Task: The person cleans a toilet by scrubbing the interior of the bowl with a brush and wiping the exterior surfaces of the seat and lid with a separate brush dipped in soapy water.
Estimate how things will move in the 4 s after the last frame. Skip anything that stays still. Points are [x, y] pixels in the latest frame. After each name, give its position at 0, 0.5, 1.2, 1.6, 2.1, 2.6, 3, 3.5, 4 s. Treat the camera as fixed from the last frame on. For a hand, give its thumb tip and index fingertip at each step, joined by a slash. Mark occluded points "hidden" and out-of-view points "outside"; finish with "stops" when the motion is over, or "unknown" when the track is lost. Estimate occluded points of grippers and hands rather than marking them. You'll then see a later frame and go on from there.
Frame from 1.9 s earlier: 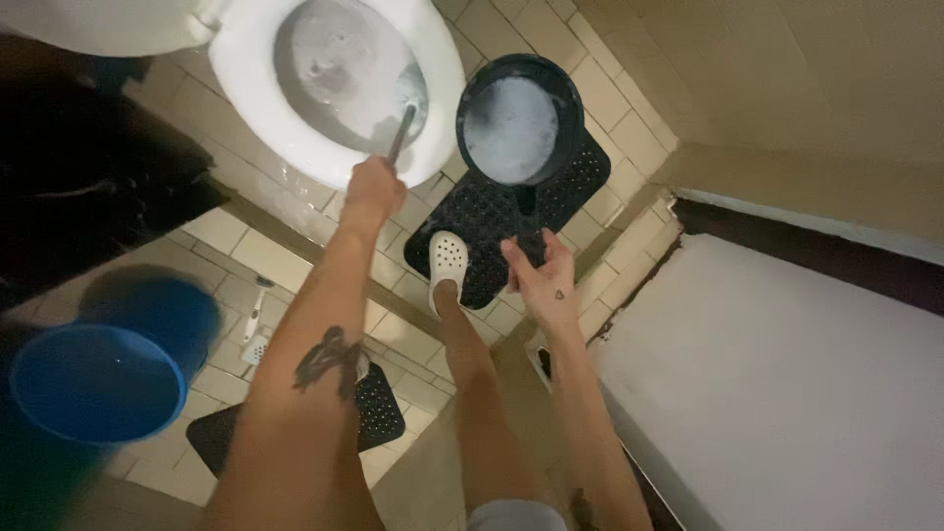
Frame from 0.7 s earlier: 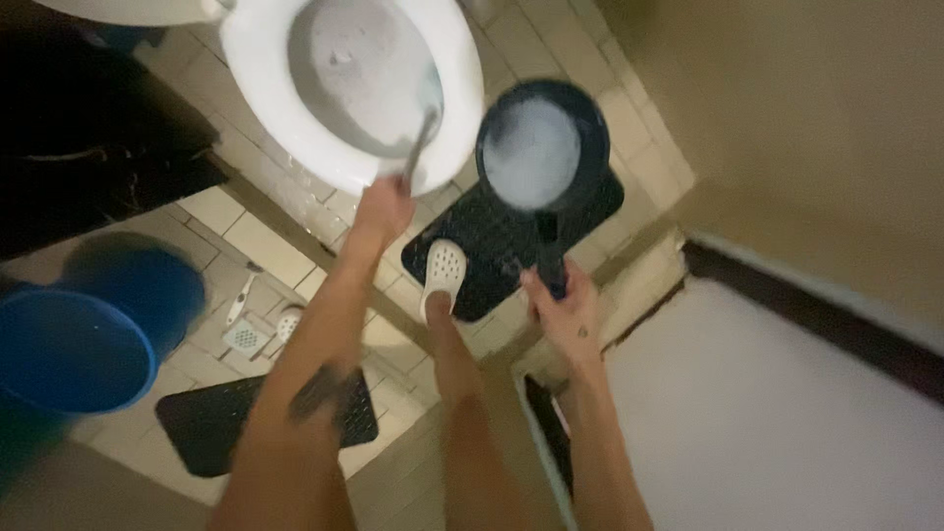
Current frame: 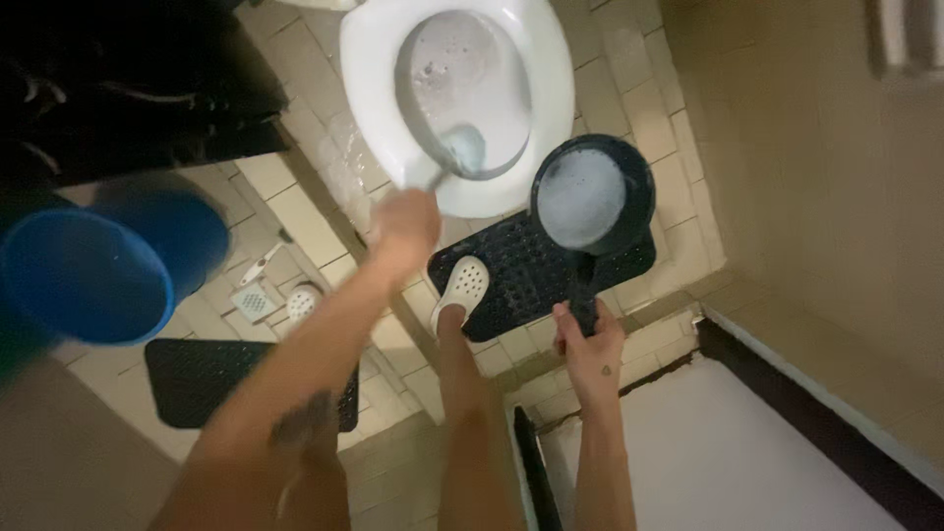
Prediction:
toilet brush with light blue bristles: [445, 171] [496, 108] [468, 150] [469, 91] [486, 59] [428, 65] [463, 115] [501, 147] [454, 168]
black water dipper: [592, 209] [596, 214] [621, 216] [626, 225] [631, 230] [650, 239] [640, 224] [639, 217] [621, 216]
left hand: [421, 211]/[421, 213] [479, 148]/[481, 145] [440, 200]/[426, 190] [456, 148]/[452, 138] [447, 140]/[443, 109] [390, 118]/[382, 114] [408, 167]/[396, 160] [452, 205]/[443, 202] [401, 248]/[399, 227]
right hand: [557, 306]/[560, 317] [563, 313]/[565, 322] [576, 311]/[579, 320] [579, 315]/[580, 327] [577, 327]/[581, 329] [595, 331]/[602, 339] [589, 314]/[594, 327] [587, 309]/[593, 317] [583, 312]/[587, 315]

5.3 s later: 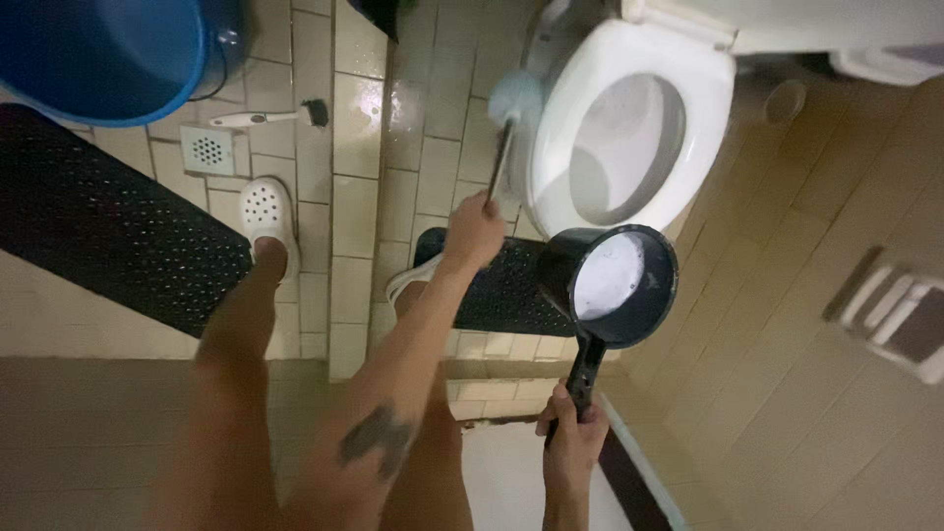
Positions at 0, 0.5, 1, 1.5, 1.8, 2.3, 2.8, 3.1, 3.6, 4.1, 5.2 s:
toilet brush with light blue bristles: [504, 142] [510, 136] [596, 40] [601, 24] [595, 9] [572, 27] [562, 8] [548, 26] [549, 2] [357, 73] outside
black water dipper: [608, 295] [597, 263] [626, 258] [655, 267] [671, 272] [666, 280] [716, 265] [771, 259] [805, 250] [854, 380] hidden
left hand: [496, 208]/[500, 215] [502, 196]/[506, 204] [601, 95]/[594, 81] [595, 104]/[584, 92] [596, 92]/[577, 85] [558, 97]/[559, 92] [540, 75]/[534, 74] [516, 99]/[510, 90] [521, 65]/[510, 56] [292, 189]/[304, 206] [720, 213]/[749, 123]
right hand: [557, 383]/[556, 407] [560, 367]/[553, 373] [563, 361]/[563, 366] [568, 353]/[565, 362] [574, 357]/[572, 362] [561, 363]/[563, 370] [584, 339]/[588, 341] [617, 324]/[622, 325] [645, 316]/[649, 324] [634, 402]/[640, 415] outside

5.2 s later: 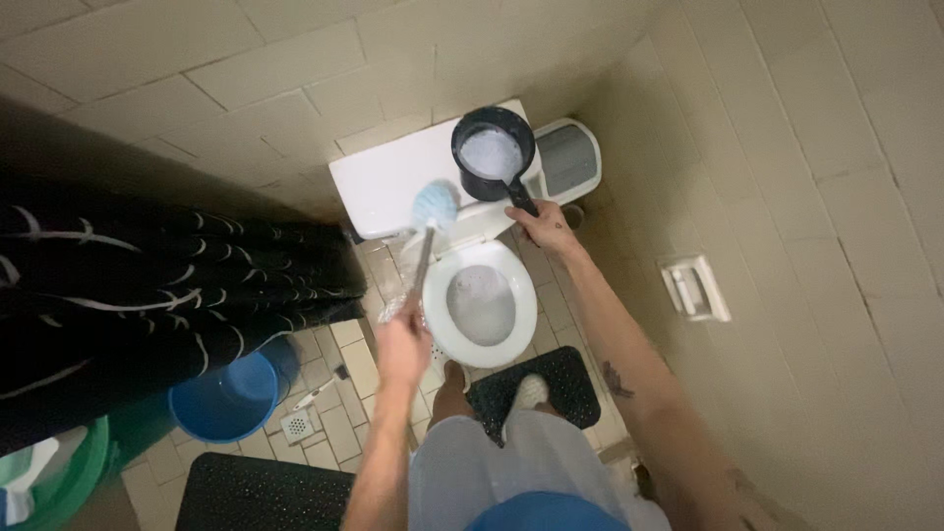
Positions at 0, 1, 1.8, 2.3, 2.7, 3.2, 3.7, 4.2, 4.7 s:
toilet brush with light blue bristles: [426, 248] [467, 399] [417, 409] [377, 364] [382, 338] [412, 233] [491, 168] [507, 183] [458, 194]
black water dipper: [496, 156] [578, 166] stops
left hand: [417, 312]/[415, 288] [473, 424]/[485, 430] [439, 432]/[436, 427] [388, 444]/[400, 441] [366, 420]/[375, 413] [373, 330]/[361, 320] [459, 237]/[451, 234] [472, 215]/[470, 208] [433, 208]/[435, 216]
right hand: [508, 208]/[517, 218] [647, 382]/[642, 395] [593, 326]/[586, 329] [631, 374]/[625, 331] outside [773, 418]/[768, 355] [748, 336]/[738, 282] [686, 336]/[721, 296] [713, 383]/[755, 351]

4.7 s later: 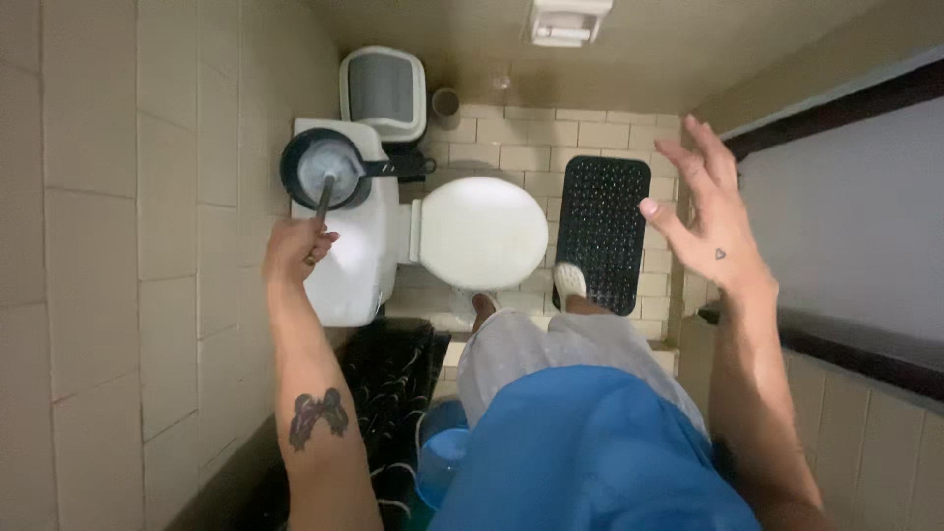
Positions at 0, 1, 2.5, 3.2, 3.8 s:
toilet brush with light blue bristles: [325, 192] [290, 146] [275, 171] [431, 295] [459, 290]
left hand: [315, 223]/[324, 228] [282, 175]/[277, 174] [304, 246]/[324, 257] [443, 338]/[438, 340] [463, 338]/[464, 344]
right hand: [642, 206]/[662, 143] [677, 231]/[695, 172] [656, 258]/[664, 187] [577, 326]/[569, 292] [560, 307]/[553, 276]

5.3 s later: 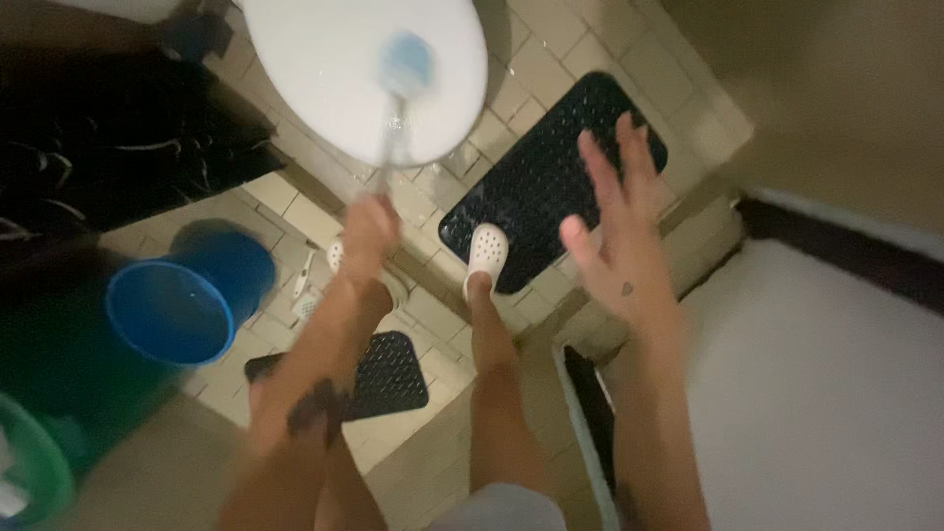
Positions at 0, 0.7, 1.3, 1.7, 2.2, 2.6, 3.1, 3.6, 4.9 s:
toilet brush with light blue bristles: [395, 118] [373, 162] [360, 149] [323, 129] [200, 15] [155, 5] outside outside outside
left hand: [389, 200]/[383, 193] [407, 211]/[436, 236] [396, 206]/[409, 218] [329, 158]/[333, 166] [213, 88]/[209, 109] [180, 36]/[194, 66] [210, 65]/[202, 92] [219, 50]/[209, 44] [260, 23]/[256, 37]
right hand: [555, 221]/[586, 141] [564, 215]/[569, 146] [468, 198]/[469, 120] [382, 149]/[396, 67] [371, 151]/[399, 72] [402, 156]/[420, 93] [396, 132]/[423, 71] [454, 146]/[464, 86] outside

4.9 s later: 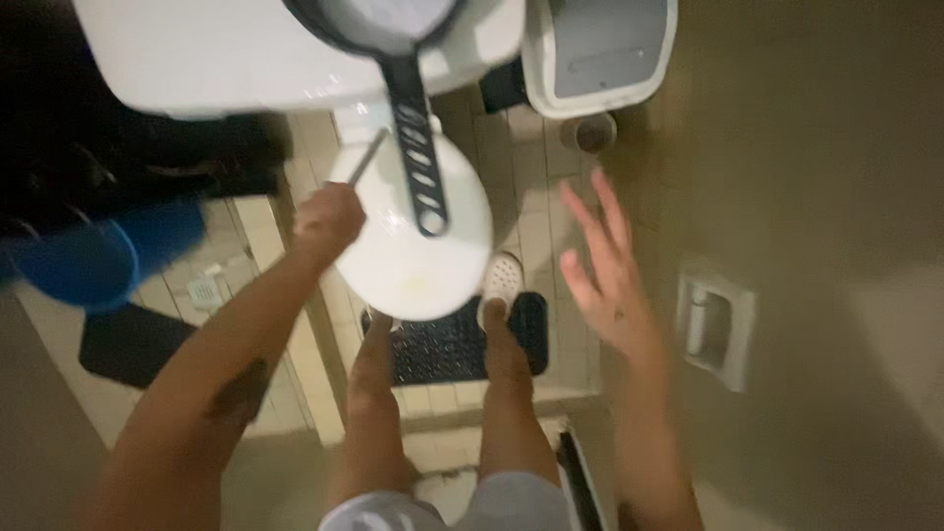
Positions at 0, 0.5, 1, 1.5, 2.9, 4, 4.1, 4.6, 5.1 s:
toilet brush with light blue bristles: [373, 148] [431, 133] [403, 135] [425, 103] [438, 125] [393, 140] [361, 140] [435, 114] [430, 86]
left hand: [350, 202]/[341, 205] [392, 184]/[385, 173] [375, 210]/[368, 187] [392, 202]/[386, 187] [421, 165]/[416, 192] [368, 186]/[365, 200] [338, 187]/[332, 210] [433, 145]/[433, 153] [447, 108]/[444, 114]
right hand: [564, 253]/[567, 192] [595, 250]/[591, 193] [617, 234]/[607, 184] [583, 221]/[573, 172] [520, 230]/[504, 191] [493, 235]/[497, 182] [505, 231]/[509, 178] [532, 226]/[535, 180] [562, 218]/[565, 180]

